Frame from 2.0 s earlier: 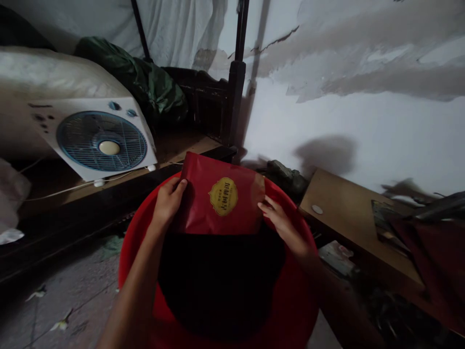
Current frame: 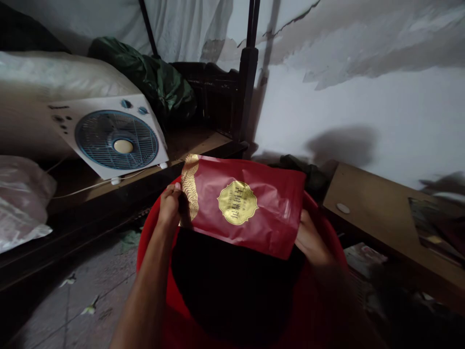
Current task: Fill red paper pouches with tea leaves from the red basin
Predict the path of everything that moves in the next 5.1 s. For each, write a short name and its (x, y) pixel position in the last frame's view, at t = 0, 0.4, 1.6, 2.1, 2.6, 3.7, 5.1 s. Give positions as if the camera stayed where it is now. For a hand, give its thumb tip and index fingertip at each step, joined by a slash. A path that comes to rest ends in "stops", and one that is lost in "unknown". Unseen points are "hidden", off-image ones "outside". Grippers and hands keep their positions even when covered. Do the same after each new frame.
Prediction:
red paper pouch with gold label: (242, 204) (241, 219) hidden (235, 222) (245, 227) (232, 217) (235, 228)
left hand: (184, 182)/(182, 191) (195, 191)/(196, 193) (280, 253)/(295, 258) unknown

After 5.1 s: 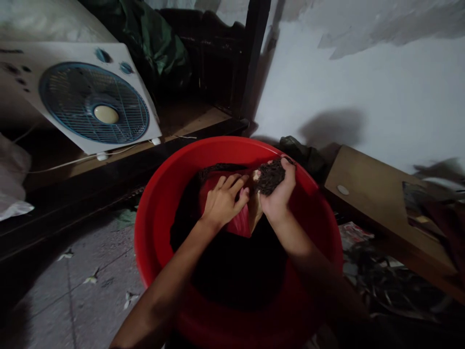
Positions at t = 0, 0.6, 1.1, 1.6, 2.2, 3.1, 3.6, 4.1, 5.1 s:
red paper pouch with gold label: (236, 207) (235, 199) (212, 176) (222, 181) (232, 198) (219, 181) (223, 186) (232, 203) (215, 179)
handful of dark tea leaves: (270, 176) (260, 184) hidden hidden (253, 165) (250, 197) (249, 208) (245, 171) (260, 172)
left hand: (248, 190)/(248, 177) (234, 182)/(240, 167) (195, 164)/(198, 152) (204, 170)/(213, 160) (228, 178)/(234, 169) (200, 172)/(210, 167) (208, 172)/(217, 168) (231, 180)/(233, 171) (200, 170)/(206, 171)
right hand: (284, 159)/(282, 161) (262, 168)/(271, 163) (246, 252)/(246, 225) (243, 231)/(240, 225) (257, 144)/(262, 147) (212, 255)/(216, 233) (240, 211)/(241, 206) (248, 146)/(249, 155) (245, 278)/(236, 254)

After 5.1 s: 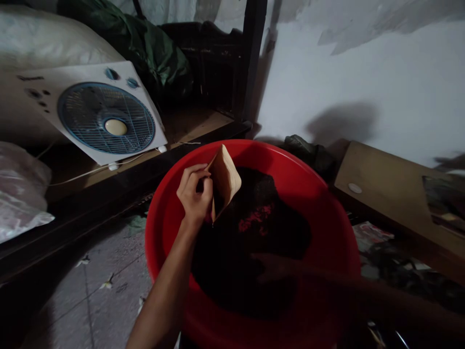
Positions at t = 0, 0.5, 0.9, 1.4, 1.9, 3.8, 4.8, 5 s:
red paper pouch with gold label: (220, 183) (242, 197) (239, 208) (212, 187) (210, 186) (221, 190) (233, 193) (226, 190)
handful of dark tea leaves: (265, 174) (273, 174) (243, 179) hidden hidden hidden hidden hidden
left hand: (205, 176)/(211, 176) (231, 186)/(238, 185) (221, 183)/(225, 176) (189, 174)/(192, 170) (190, 173)/(193, 170) (200, 175)/(206, 170) (212, 180)/(215, 174) (205, 178)/(208, 173)
right hand: (257, 283)/(246, 258) (277, 155)/(281, 154) (240, 153)/(248, 147) (270, 224)/(266, 210) (280, 242)/(277, 224) (265, 246)/(264, 238) (259, 148)/(252, 146) (246, 198)/(245, 191)

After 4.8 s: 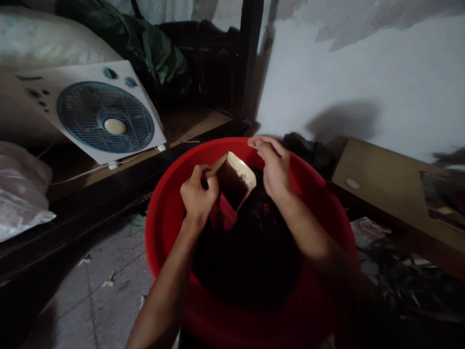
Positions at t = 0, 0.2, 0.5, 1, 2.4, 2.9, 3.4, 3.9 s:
red paper pouch with gold label: (230, 188) (223, 186) (216, 184) (223, 186) (224, 187) (235, 193) (226, 188) (209, 181)
handful of dark tea leaves: hidden hidden hidden (257, 219) hidden (269, 173) hidden hidden
left hand: (210, 176)/(212, 170) (202, 174)/(206, 169) (196, 175)/(203, 173) (202, 177)/(209, 175) (203, 176)/(209, 176) (218, 180)/(226, 180) (206, 177)/(212, 176) (191, 173)/(197, 172)
right hand: (256, 144)/(249, 142) (244, 194)/(243, 188) (229, 256)/(228, 228) (248, 228)/(248, 222) (258, 265)/(247, 247) (265, 158)/(269, 156) (256, 141)/(249, 144) (255, 280)/(253, 245)

